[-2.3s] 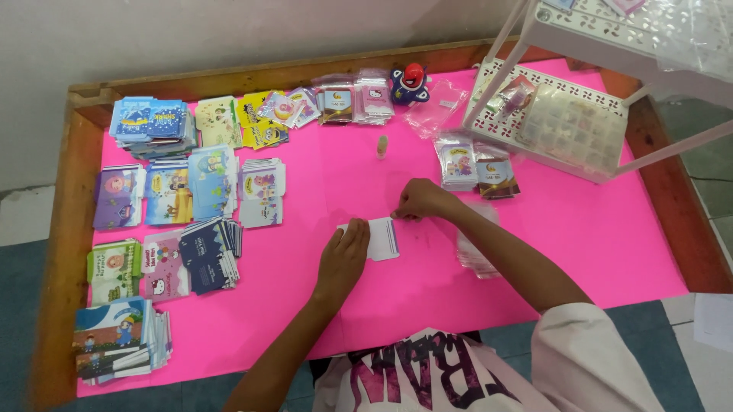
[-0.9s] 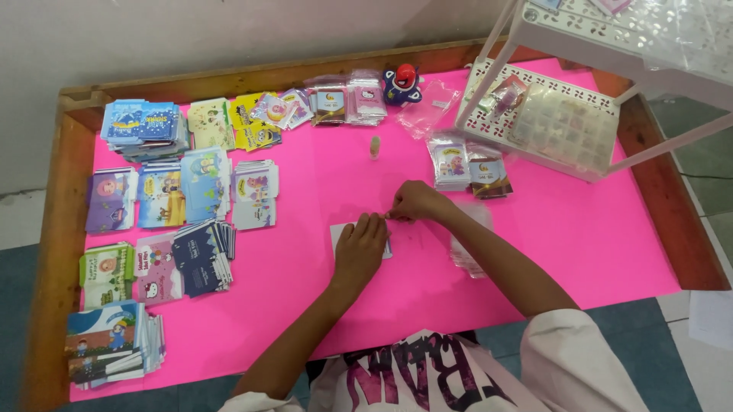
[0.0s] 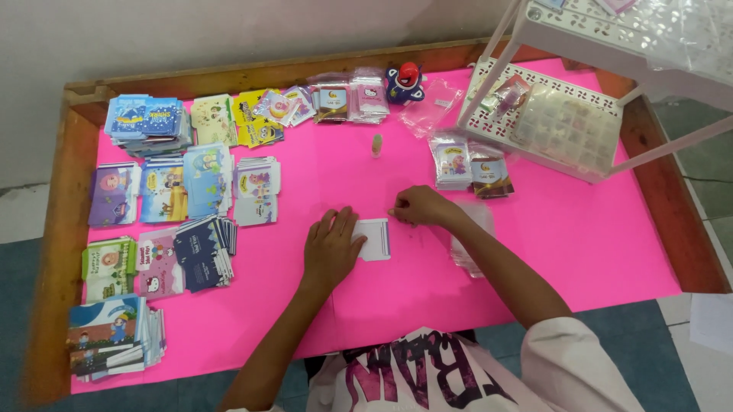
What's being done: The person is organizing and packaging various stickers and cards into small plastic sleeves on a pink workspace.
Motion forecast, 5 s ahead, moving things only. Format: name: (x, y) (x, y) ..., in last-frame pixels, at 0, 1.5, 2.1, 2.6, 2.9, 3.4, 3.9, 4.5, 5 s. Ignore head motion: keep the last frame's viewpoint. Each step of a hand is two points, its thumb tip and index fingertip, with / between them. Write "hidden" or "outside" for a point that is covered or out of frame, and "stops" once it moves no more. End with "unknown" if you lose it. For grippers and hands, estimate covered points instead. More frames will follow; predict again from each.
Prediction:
white cartoon-print paper envelope: (360, 240) (366, 204) (365, 211) stops
left hand: (364, 236)/(354, 217) (354, 197)/(354, 191) (357, 202)/(356, 195) (360, 204)/(356, 195) (359, 202)/(353, 195) (362, 207)/(365, 207) (357, 204)/(358, 203) stops
right hand: (397, 213)/(399, 216) (386, 203)/(383, 199) (389, 195)/(380, 189) (378, 202)/(378, 204) stops

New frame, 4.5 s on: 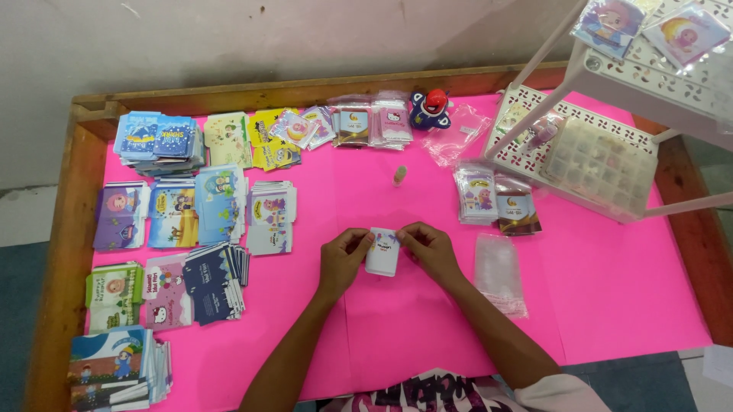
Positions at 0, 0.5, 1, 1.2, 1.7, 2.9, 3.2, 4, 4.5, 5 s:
white cartoon-print paper envelope: (383, 252) (384, 254) (384, 255) (387, 268) (395, 266) (391, 268) (386, 267) (393, 264) (401, 257) (398, 250)
left hand: (373, 235)/(375, 235) (372, 236)/(373, 239) (374, 239)/(375, 241) (383, 248)/(383, 250) (386, 256)/(386, 260) (388, 254)/(384, 248) (383, 249)/(382, 252) (384, 254)/(381, 257) (384, 263)/(377, 266) (360, 249)/(371, 235)
right hand: (400, 235)/(397, 238) (400, 236)/(398, 241) (400, 236)/(398, 240) (390, 241)/(389, 238) (397, 240)/(396, 240) (395, 244)/(393, 245) (389, 247)/(386, 245) (399, 240)/(397, 243) (410, 230)/(407, 235) (414, 227)/(410, 224)

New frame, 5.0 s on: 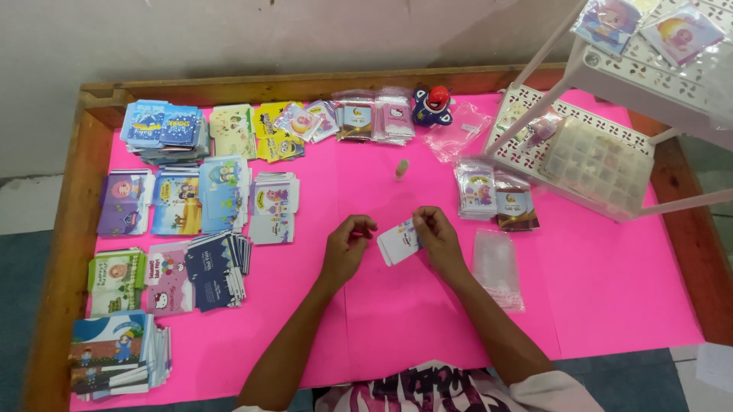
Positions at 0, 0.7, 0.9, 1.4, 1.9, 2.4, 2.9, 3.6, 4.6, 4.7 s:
clear plastic sleeve: hidden hidden hidden (493, 260) (500, 242) (376, 228) (348, 222) (356, 221) stops
left hand: (363, 240)/(374, 226) (387, 246)/(377, 210) (388, 241)/(386, 220) (387, 241)/(389, 226) (387, 240)/(388, 227) (394, 248)/(389, 239) (357, 223)/(358, 208) (358, 220)/(351, 203) (364, 223)/(358, 208) (367, 225)/(360, 207)
right hand: (416, 219)/(413, 216) (444, 231)/(445, 223) (487, 258)/(482, 247) (484, 267)/(488, 254) (500, 253)/(504, 241) (396, 246)/(385, 236) (392, 252)/(382, 231) (394, 259)/(395, 238) (386, 242)/(393, 234) (389, 242)/(396, 228)

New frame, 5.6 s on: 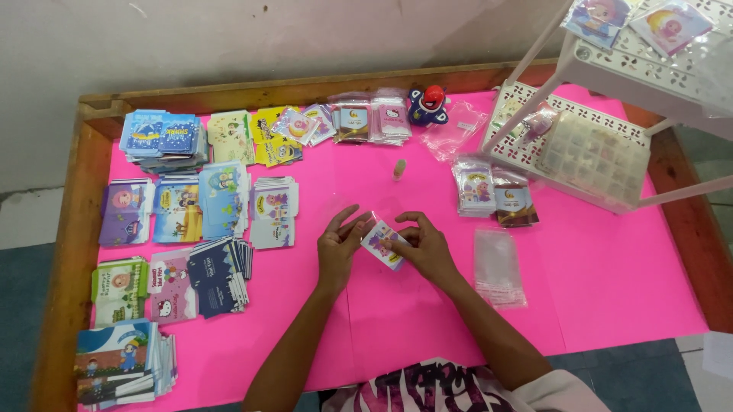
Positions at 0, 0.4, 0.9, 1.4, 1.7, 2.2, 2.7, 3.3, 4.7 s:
white cartoon-print paper envelope: (385, 244) (382, 234) (368, 226) (370, 223) (372, 226) (376, 222) (377, 217) (384, 219) (473, 190)
clear plastic sleeve: (357, 220) (356, 218) (367, 225) (373, 224) (377, 226) (382, 222) (382, 210) (381, 212) (472, 182)
left hand: (362, 225)/(356, 205) (369, 226)/(357, 207) (377, 237)/(374, 232) (375, 231)/(370, 226) (381, 235)/(372, 226) (375, 231)/(363, 214) (367, 233)/(363, 223) (376, 231)/(372, 236) (380, 237)/(374, 223)
right hand: (386, 248)/(396, 223) (387, 241)/(398, 220) (389, 238)/(400, 223) (392, 234)/(405, 213) (388, 237)/(405, 212) (397, 231)/(412, 209) (410, 217)/(429, 196) (399, 223)/(400, 222) (458, 203)/(479, 185)

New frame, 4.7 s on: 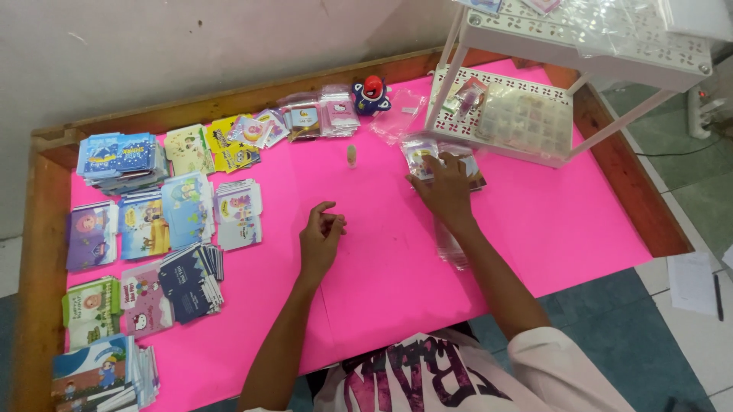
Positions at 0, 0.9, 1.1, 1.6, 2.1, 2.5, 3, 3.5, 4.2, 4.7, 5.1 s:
white cartoon-print paper envelope: (238, 217) (238, 217) (238, 217) (238, 217) (235, 214) (230, 210) (337, 232) (337, 240) (335, 225) (339, 226) (341, 226)
glue stick: (352, 156) (352, 156) (352, 156) (352, 156) (352, 156) (352, 156) (352, 156) (352, 156) (373, 205) (370, 205) (365, 209)
left hand: (340, 217)/(334, 206) (331, 220)/(329, 210) (304, 224)/(301, 218) (252, 245)/(245, 235) (251, 241)/(248, 241) (233, 224)/(230, 226) (312, 202)/(312, 198) (325, 234)/(318, 211) (313, 218)/(323, 208) (328, 223)/(332, 218) (330, 225)/(333, 220)
right hand: (410, 177)/(425, 158) (409, 180)/(426, 163) (373, 221)/(385, 195) (338, 257)/(339, 232) (337, 256)/(339, 231) (337, 256)/(338, 231) (365, 223)/(369, 196) (334, 182)/(338, 159) (355, 209)/(361, 198) (352, 206)/(359, 199) (348, 211)/(353, 202)

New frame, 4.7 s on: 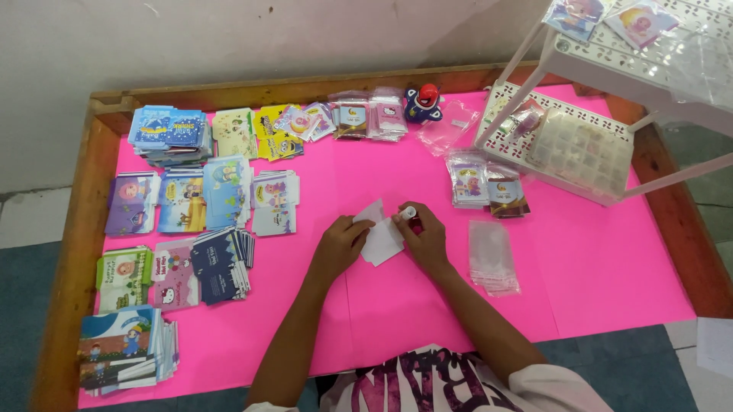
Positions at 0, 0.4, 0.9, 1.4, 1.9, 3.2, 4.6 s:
glue stick: (411, 217) (405, 220) (407, 239) (399, 254) (393, 260) (407, 241) (398, 216)
right hand: (395, 216)/(402, 210) (389, 220)/(396, 212) (394, 237)/(400, 234) (384, 256)/(387, 248) (378, 263)/(380, 254) (394, 244)/(399, 236) (386, 218)/(389, 209)

